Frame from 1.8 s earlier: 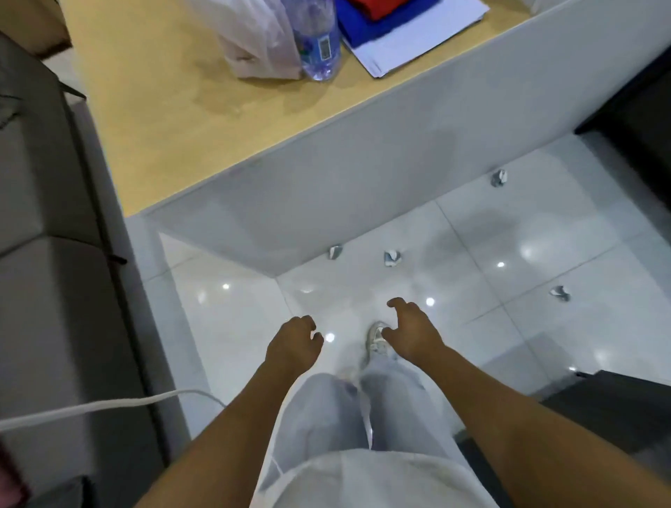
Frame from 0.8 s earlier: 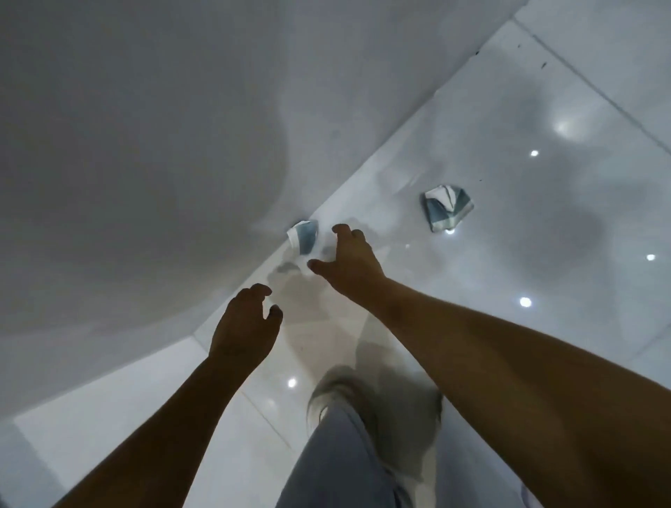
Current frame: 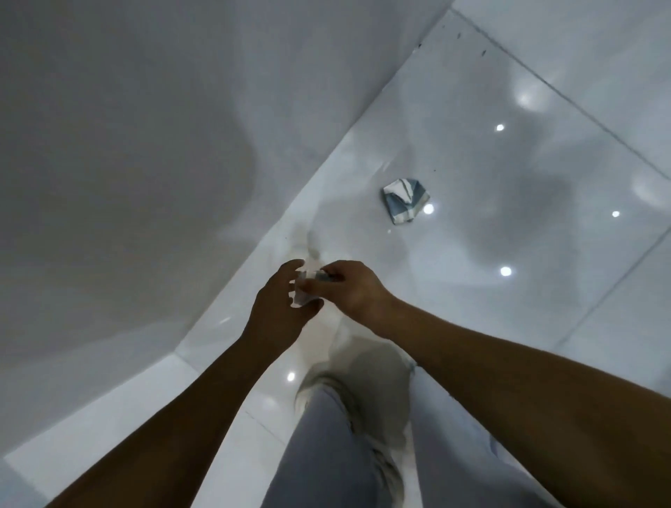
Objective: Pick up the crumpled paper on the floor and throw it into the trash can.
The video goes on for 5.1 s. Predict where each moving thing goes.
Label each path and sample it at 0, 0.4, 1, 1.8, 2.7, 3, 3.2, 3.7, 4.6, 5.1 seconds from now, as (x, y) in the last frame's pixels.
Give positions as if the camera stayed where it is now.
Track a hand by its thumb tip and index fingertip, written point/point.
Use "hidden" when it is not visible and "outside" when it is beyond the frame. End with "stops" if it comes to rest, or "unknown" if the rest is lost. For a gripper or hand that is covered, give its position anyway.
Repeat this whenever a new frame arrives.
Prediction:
crumpled blue-white paper: (310, 286) (341, 269) (339, 265) hidden hidden hidden hidden hidden hidden hidden
crumpled blue-white paper: (405, 200) (405, 200) (403, 218) hidden hidden hidden hidden hidden hidden hidden
left hand: (324, 299)/(306, 263) (351, 260)/(342, 257) (340, 267)/(340, 259) unknown
right hand: (300, 281)/(315, 290) (384, 238)/(406, 218) (407, 235)/(404, 210) unknown

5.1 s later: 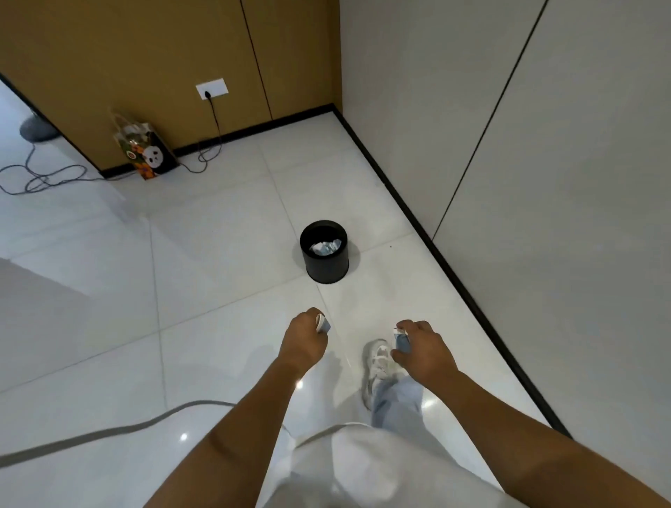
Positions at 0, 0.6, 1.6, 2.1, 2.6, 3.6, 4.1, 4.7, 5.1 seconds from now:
crumpled blue-white paper: (322, 324) (316, 214) (321, 208) hidden hidden hidden hidden hidden hidden
crumpled blue-white paper: (402, 340) (371, 209) (341, 196) (327, 210) hidden hidden hidden hidden hidden
left hand: (320, 327)/(321, 327) (312, 217)/(314, 216) (323, 207)/(318, 207) (323, 230)/(316, 233) (307, 217)/(304, 222) outside outside unknown
right hand: (393, 350)/(398, 326) (366, 213)/(367, 201) (336, 198)/(336, 193) (323, 212)/(323, 206) (317, 210)/(305, 210) outside outside unknown

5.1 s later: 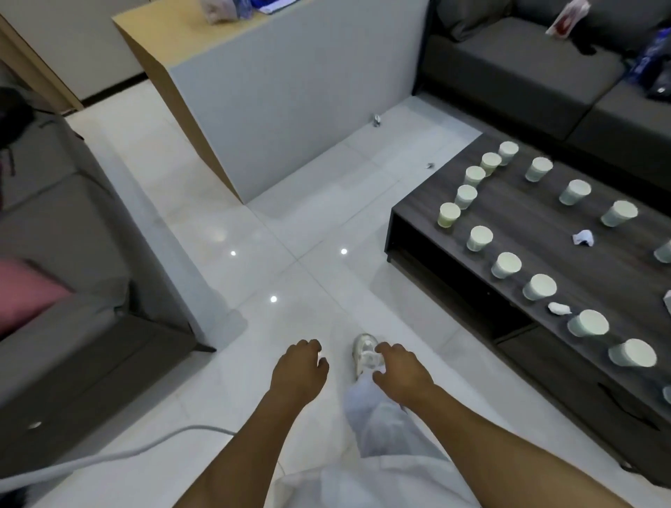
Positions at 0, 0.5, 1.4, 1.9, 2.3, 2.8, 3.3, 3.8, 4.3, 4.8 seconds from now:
crumpled blue-white patterned paper: (376, 120) (376, 120) (376, 120) (376, 120) (376, 120) (376, 120) (376, 120) (385, 117) (414, 92) (441, 90)
left hand: (323, 351)/(318, 343) (327, 181)/(324, 182) (353, 55)/(353, 60) (376, 24)/(375, 29) (384, 22)/(382, 27) (385, 81)/(383, 83) (372, 123)/(371, 124) (380, 115)/(379, 116) (414, 91)/(418, 89) (442, 90)/(443, 90)
right hand: (375, 371)/(376, 350) (364, 199)/(367, 190) (381, 73)/(385, 75) (403, 34)/(407, 37) (407, 31)/(413, 34) (396, 82)/(401, 83) (377, 121)/(383, 119) (385, 116)/(386, 117) (413, 93)/(414, 96) (436, 104)/(443, 109)

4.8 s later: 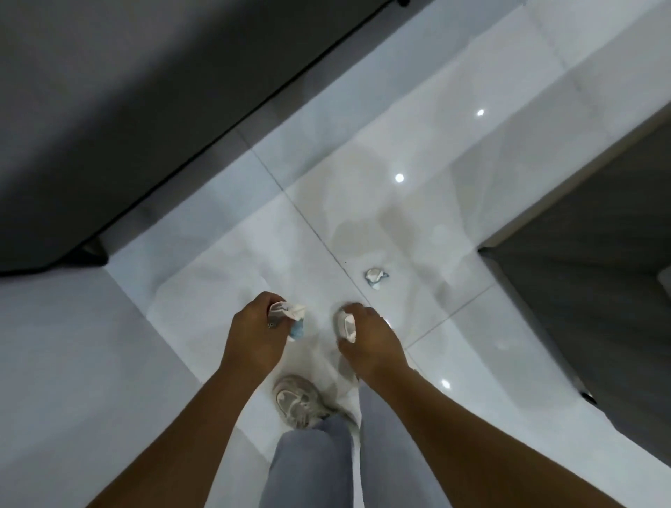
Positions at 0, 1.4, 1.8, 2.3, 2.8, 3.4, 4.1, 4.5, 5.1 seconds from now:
crumpled blue-white patterned paper: (288, 316) (381, 272) outside hidden hidden hidden hidden hidden hidden
small crumpled white-gray paper: (375, 277) (440, 305) outside hidden hidden hidden outside outside outside
left hand: (293, 313)/(289, 308) (381, 271)/(384, 264) outside unknown
right hand: (339, 333)/(344, 301) (441, 298)/(441, 282) outside unknown

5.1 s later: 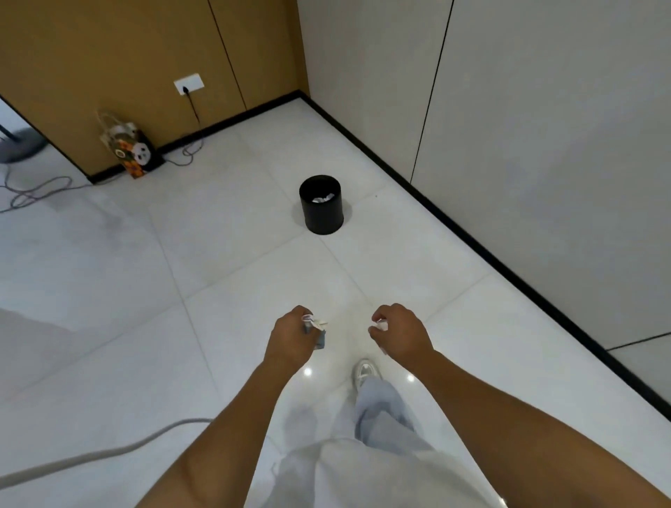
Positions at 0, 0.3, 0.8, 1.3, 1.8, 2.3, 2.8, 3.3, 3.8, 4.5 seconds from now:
crumpled blue-white patterned paper: (315, 328) (317, 221) (304, 136) (310, 111) (308, 135) (312, 158) hidden hidden hidden hidden
small crumpled white-gray paper: (381, 326) (374, 223) (344, 139) (340, 110) (325, 129) hidden hidden hidden hidden hidden
left hand: (315, 326)/(313, 323) (316, 221)/(314, 220) (304, 135)/(302, 136) (312, 112)/(311, 110) (308, 136)/(307, 133) (314, 157)/(310, 157) (309, 147)/(306, 151) (292, 134)/(289, 144) (272, 172)/(273, 185) (184, 304)/(186, 321)
right hand: (372, 325)/(374, 319) (367, 224)/(368, 222) (338, 137)/(340, 138) (336, 109)/(336, 111) (321, 129)/(322, 131) (329, 159)/(328, 161) (323, 142)/(321, 142) (298, 127)/(289, 131) (268, 162)/(258, 169) (177, 276)/(164, 288)

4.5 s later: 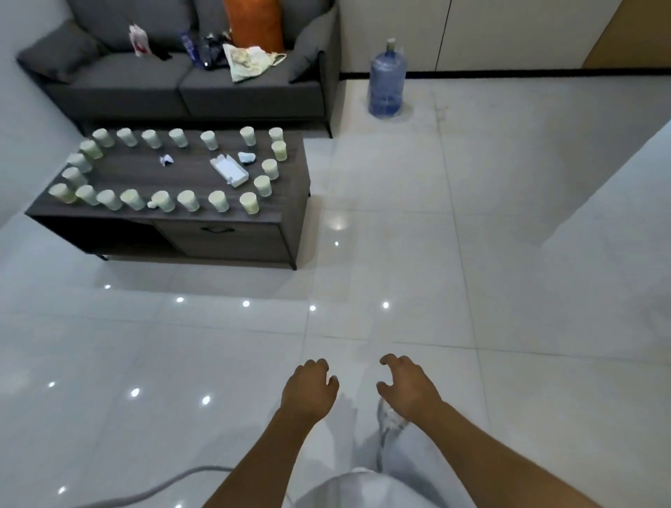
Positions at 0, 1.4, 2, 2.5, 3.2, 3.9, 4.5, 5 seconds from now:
crumpled green-white paper: hidden hidden (301, 179) (301, 179) (301, 179) (301, 179) (301, 168) (290, 125)
left hand: (333, 371)/(326, 364) (336, 97)/(331, 102) (330, 61)/(326, 69) (290, 58)/(287, 66) (279, 84)/(280, 92) (304, 163)/(301, 169) (303, 162)/(295, 168) (291, 124)/(283, 126)
right hand: (378, 380)/(381, 358) (358, 97)/(359, 96) (346, 53)/(343, 54) (306, 47)/(301, 50) (279, 70)/(273, 77) (298, 162)/(293, 167) (302, 164)/(299, 168) (289, 123)/(288, 125)

